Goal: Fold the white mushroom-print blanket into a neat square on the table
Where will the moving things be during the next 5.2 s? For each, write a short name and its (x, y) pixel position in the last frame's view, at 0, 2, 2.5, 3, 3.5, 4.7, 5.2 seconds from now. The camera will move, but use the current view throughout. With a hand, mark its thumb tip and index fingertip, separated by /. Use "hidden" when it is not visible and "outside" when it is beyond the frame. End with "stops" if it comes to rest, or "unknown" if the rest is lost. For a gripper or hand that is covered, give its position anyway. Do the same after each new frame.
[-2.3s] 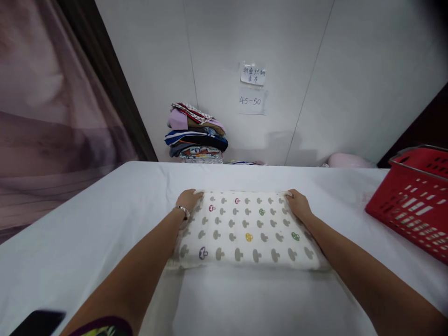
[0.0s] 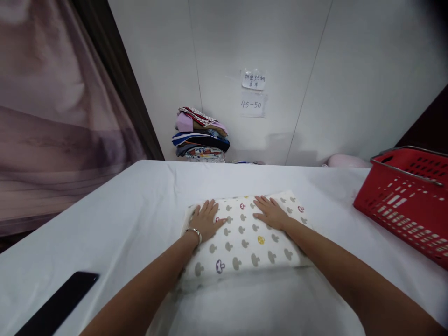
white mushroom-print blanket: (245, 235) (259, 239) (260, 236) (258, 237) (250, 238) (245, 239) (250, 240)
left hand: (226, 220)/(220, 205) (185, 265)/(175, 256) (194, 209)/(192, 216) (190, 212)/(189, 215) (213, 217)/(206, 203) (202, 218)/(196, 207) (195, 231)/(192, 232)
right hand: (253, 216)/(252, 202) (321, 248)/(317, 236) unknown

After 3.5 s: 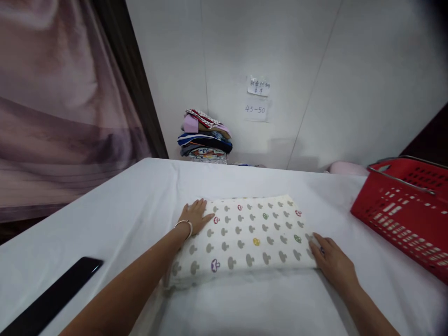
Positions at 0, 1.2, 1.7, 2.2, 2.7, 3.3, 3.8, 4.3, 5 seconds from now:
white mushroom-print blanket: (246, 237) (241, 238) (246, 238) (242, 252) (256, 241) (285, 237) (281, 231) (279, 236) (278, 235)
left hand: (212, 214)/(206, 201) (202, 214)/(197, 204) (194, 225)/(191, 228) (185, 248)/(190, 253) (220, 210)/(227, 215) (303, 219)/(299, 219) (320, 267)/(308, 242) (277, 208)/(269, 197) (279, 206)/(270, 197)
right hand: (313, 245)/(312, 236) (281, 226)/(281, 216) (258, 288)/(251, 251) (271, 292)/(253, 273) (259, 241)/(245, 232) (311, 228)/(287, 217) (337, 232)/(313, 228) (324, 244)/(330, 230) (329, 247)/(321, 236)

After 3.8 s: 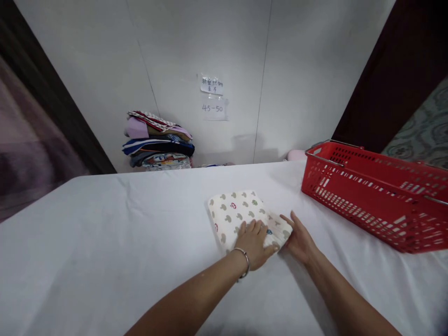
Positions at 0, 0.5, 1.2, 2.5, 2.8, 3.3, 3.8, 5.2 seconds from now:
white mushroom-print blanket: (246, 224) (247, 229) (246, 228) (244, 229) (234, 232) (237, 232) (235, 235) (231, 233)
left hand: (279, 246)/(270, 227) (242, 203)/(235, 194) (244, 201)/(235, 194) (220, 201)/(207, 194) (212, 206)/(203, 197) (240, 248)/(234, 229) (248, 258)/(242, 235) (247, 269)/(251, 243)
right hand: (288, 212)/(273, 213) (281, 225)/(286, 211) (286, 226)/(281, 218) (263, 216)/(259, 209) (256, 232)/(254, 220) (237, 211)/(240, 198) (217, 210)/(221, 194) (260, 240)/(261, 227)

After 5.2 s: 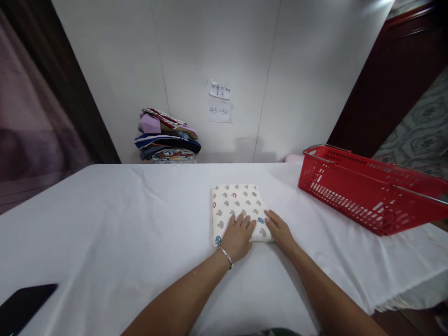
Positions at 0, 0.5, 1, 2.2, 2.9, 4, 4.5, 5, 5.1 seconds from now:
white mushroom-print blanket: (240, 214) (222, 211) (221, 208) (225, 214) stops
left hand: (254, 242)/(257, 221) (178, 224)/(182, 212) (213, 233)/(205, 215) (203, 244)/(204, 228) (195, 246)/(204, 232) (214, 241)/(217, 241) (216, 239)/(218, 236) stops
right hand: (265, 219)/(265, 211) (260, 222)/(254, 219) (251, 203)/(250, 200) (259, 217)/(252, 208) (260, 215)/(253, 208) (256, 218)/(249, 217) (257, 223)/(249, 219) (254, 218)/(247, 216) (254, 219)/(247, 217)

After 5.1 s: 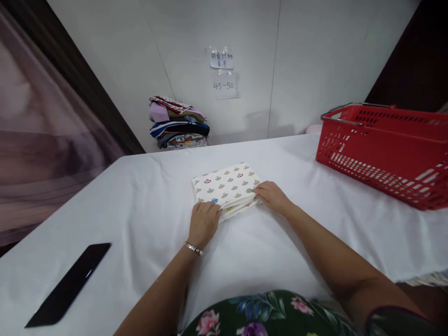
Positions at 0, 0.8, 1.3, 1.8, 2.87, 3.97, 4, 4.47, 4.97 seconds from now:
left hand: (220, 211)/(221, 210) (224, 214)/(224, 214) (212, 220)/(214, 216) (206, 225)/(211, 217) (229, 222)/(224, 203) (201, 182)/(194, 179) (202, 183)/(194, 179) (203, 184)/(194, 182) (202, 177)/(192, 171)
right hand: (258, 195)/(252, 194) (262, 190)/(254, 191) (264, 195)/(254, 194) (260, 197)/(250, 194) (257, 193)/(251, 197) (224, 207)/(220, 197) (224, 207)/(220, 197) (223, 206)/(219, 197) (245, 187)/(246, 179)

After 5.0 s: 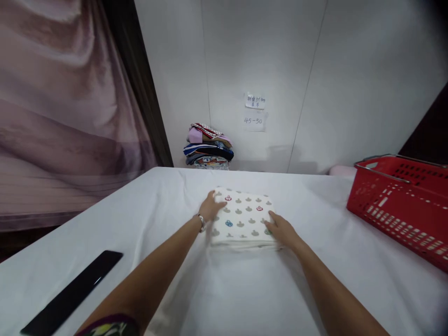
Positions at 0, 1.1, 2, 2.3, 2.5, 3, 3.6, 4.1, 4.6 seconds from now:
white mushroom-print blanket: (243, 218) (228, 213) (246, 232) (246, 232) (250, 230) stops
left hand: (224, 202)/(215, 193) (253, 253)/(253, 228) (241, 271)/(244, 257) (216, 220)/(218, 220) (218, 212)/(214, 214) (217, 210)/(216, 218) (211, 206)/(212, 210) (211, 207)/(208, 204) (225, 208)/(222, 202)
right hand: (266, 222)/(267, 213) (267, 216)/(268, 204) (294, 247)/(283, 234) (247, 237)/(241, 226) (226, 252)/(223, 236) (219, 287)/(210, 261) (217, 288)/(207, 264) (215, 293)/(205, 269) (212, 292)/(204, 270)

